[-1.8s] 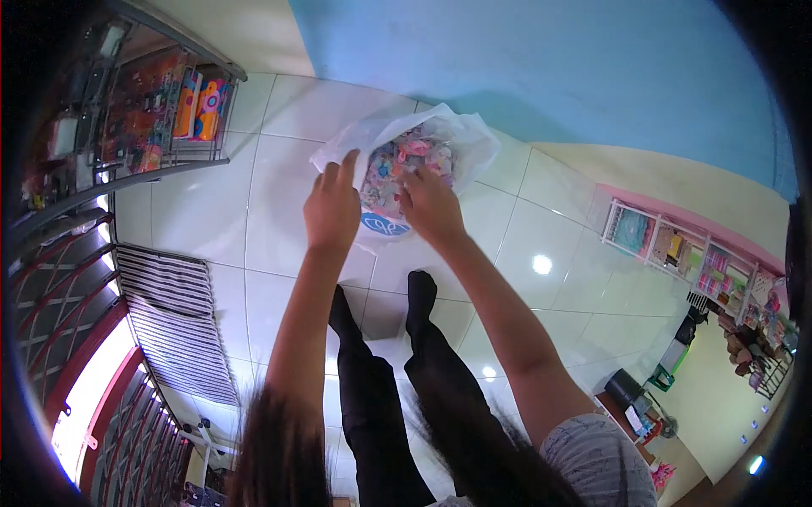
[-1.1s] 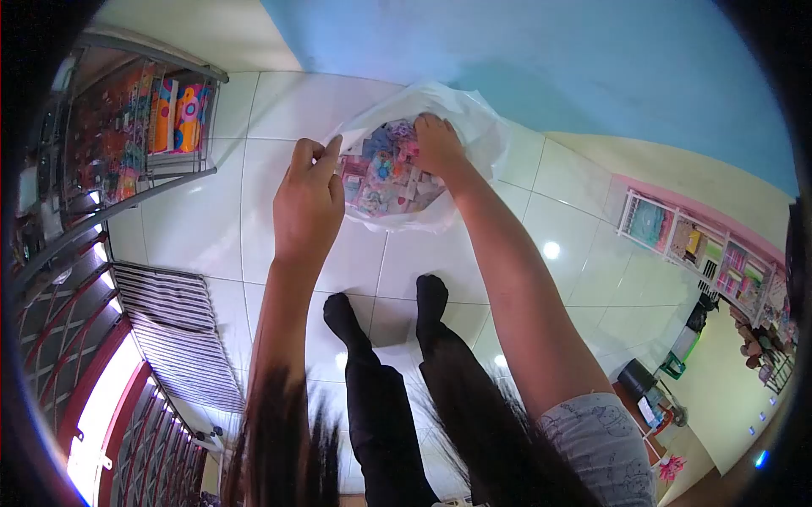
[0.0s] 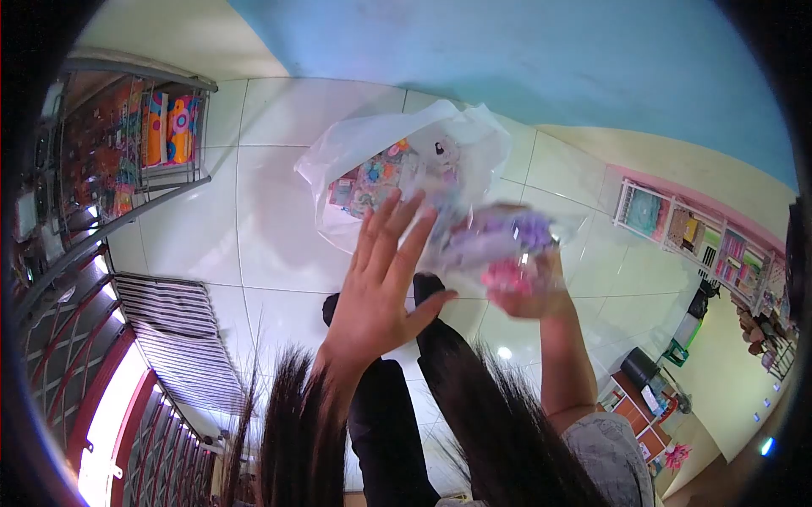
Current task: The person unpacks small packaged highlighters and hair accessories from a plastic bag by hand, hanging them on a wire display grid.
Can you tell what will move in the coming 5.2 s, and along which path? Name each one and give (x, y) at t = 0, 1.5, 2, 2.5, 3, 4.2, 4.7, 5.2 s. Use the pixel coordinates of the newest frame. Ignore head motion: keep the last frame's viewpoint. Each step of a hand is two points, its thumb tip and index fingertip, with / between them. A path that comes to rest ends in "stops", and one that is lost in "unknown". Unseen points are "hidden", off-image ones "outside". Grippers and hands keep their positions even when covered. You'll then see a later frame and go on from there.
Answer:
bunch of purple and pink hair accessory packets: (505, 247) (455, 201) (532, 172) (453, 236) (377, 272) (357, 274) (341, 278) (333, 267)
clear packet of pastel hair ties: hidden (401, 314) (423, 189) (442, 174) (442, 174) hidden hidden hidden
left hand: (444, 281)/(436, 221) (404, 272)/(401, 248) (428, 232)/(452, 214) (459, 261)/(412, 178) (351, 253)/(344, 229) (328, 255)/(325, 232) (301, 262)/(319, 240) (300, 251)/(308, 232)
right hand: (476, 283)/(475, 243) (475, 207)/(464, 183) (547, 186)/(543, 172) (463, 259)/(462, 213) (419, 142)/(436, 131) (431, 184)/(447, 158) (432, 144)/(444, 130) (399, 170)/(410, 148)

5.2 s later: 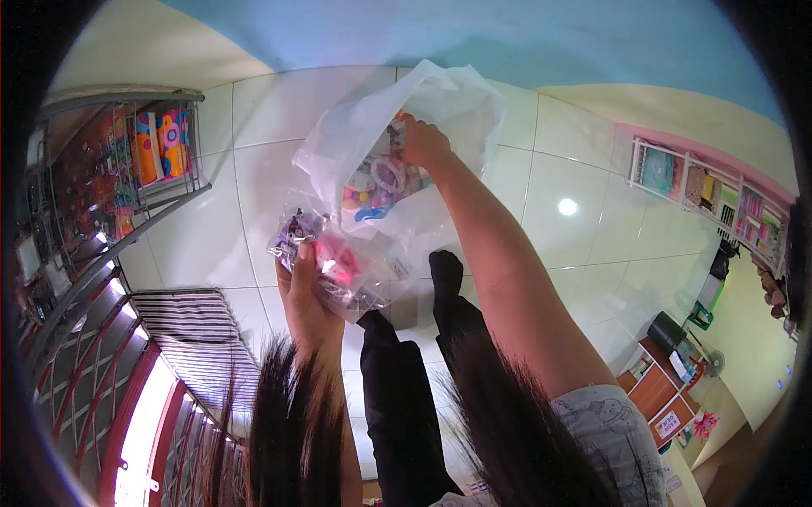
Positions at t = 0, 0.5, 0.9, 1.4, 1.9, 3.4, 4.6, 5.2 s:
bunch of purple and pink hair accessory packets: (332, 259) (357, 277) (366, 326) (362, 402) hidden hidden hidden hidden
orange flower hair clip packet: (398, 118) (440, 110) (414, 260) (378, 350) hidden hidden hidden hidden
left hand: (294, 247)/(302, 226) (333, 263)/(330, 233) (331, 322)/(363, 272) (312, 392)/(341, 359) unknown
right hand: (399, 149)/(407, 126) (448, 134)/(449, 127) (452, 292)/(432, 288) (496, 383)/(505, 369) unknown

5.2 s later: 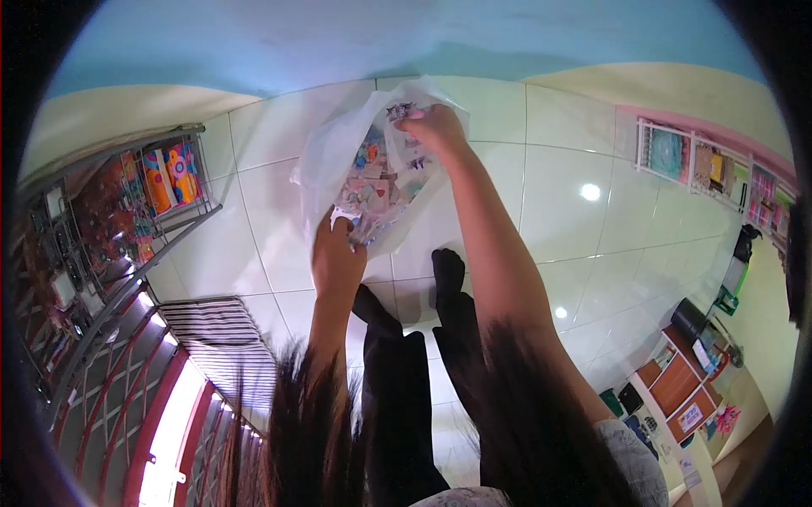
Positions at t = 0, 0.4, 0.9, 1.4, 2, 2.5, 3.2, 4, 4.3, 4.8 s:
white plastic bag: (378, 165) (378, 165) (378, 165) (378, 165) (366, 173) (356, 190) stops
pastel pompom hair tie packet: (348, 226) (376, 258) (329, 254) (317, 298) (286, 293) (285, 292) (284, 291) (275, 297) stops
purple hair accessory packet with rounded header card: hidden hidden hidden (328, 228) (285, 226) (286, 224) (282, 223) (271, 231) (274, 232) (277, 234)
left hand: (357, 244)/(347, 223) (352, 273)/(359, 248) (322, 275)/(311, 250) (325, 261)/(314, 241) (281, 260)/(277, 240) (279, 256)/(276, 239) (277, 256)/(277, 241) (268, 259)/(269, 253) (272, 260)/(273, 253) (273, 263)/(274, 260)
right hand: (397, 128)/(416, 124) (366, 161)/(380, 144) (358, 161)/(376, 137) (339, 170)/(360, 153) (413, 147)/(425, 125) (369, 174)/(356, 146) (363, 185)/(368, 147) (354, 201)/(367, 165) (345, 211)/(363, 170) (365, 209)/(359, 184)

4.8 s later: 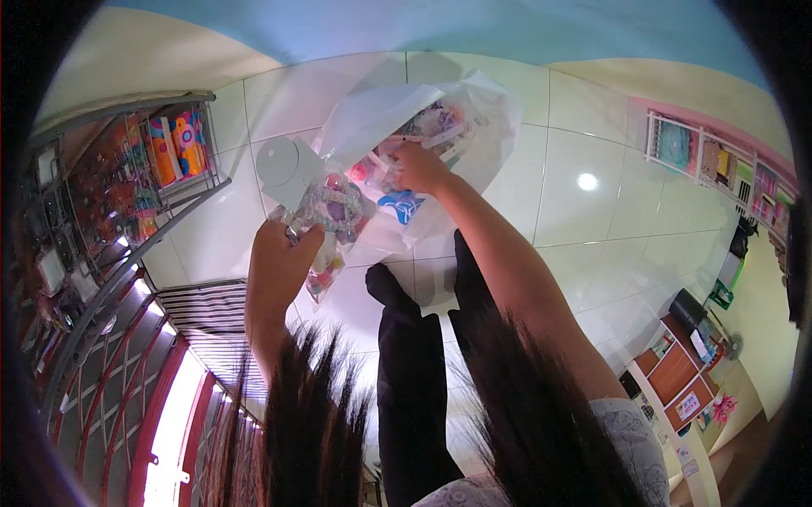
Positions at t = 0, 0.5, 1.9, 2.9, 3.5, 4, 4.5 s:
pastel pompom hair tie packet: (324, 271) (317, 299) hidden hidden hidden hidden hidden
purple hair accessory packet with rounded header card: (322, 195) (321, 221) hidden hidden hidden hidden hidden
clear packet of pink and blue hair clips: (381, 165) (526, 198) hidden hidden hidden hidden hidden
left hand: (318, 229)/(315, 226) (314, 264)/(309, 247) unknown
right hand: (399, 181)/(392, 154) (535, 205)/(542, 167) unknown

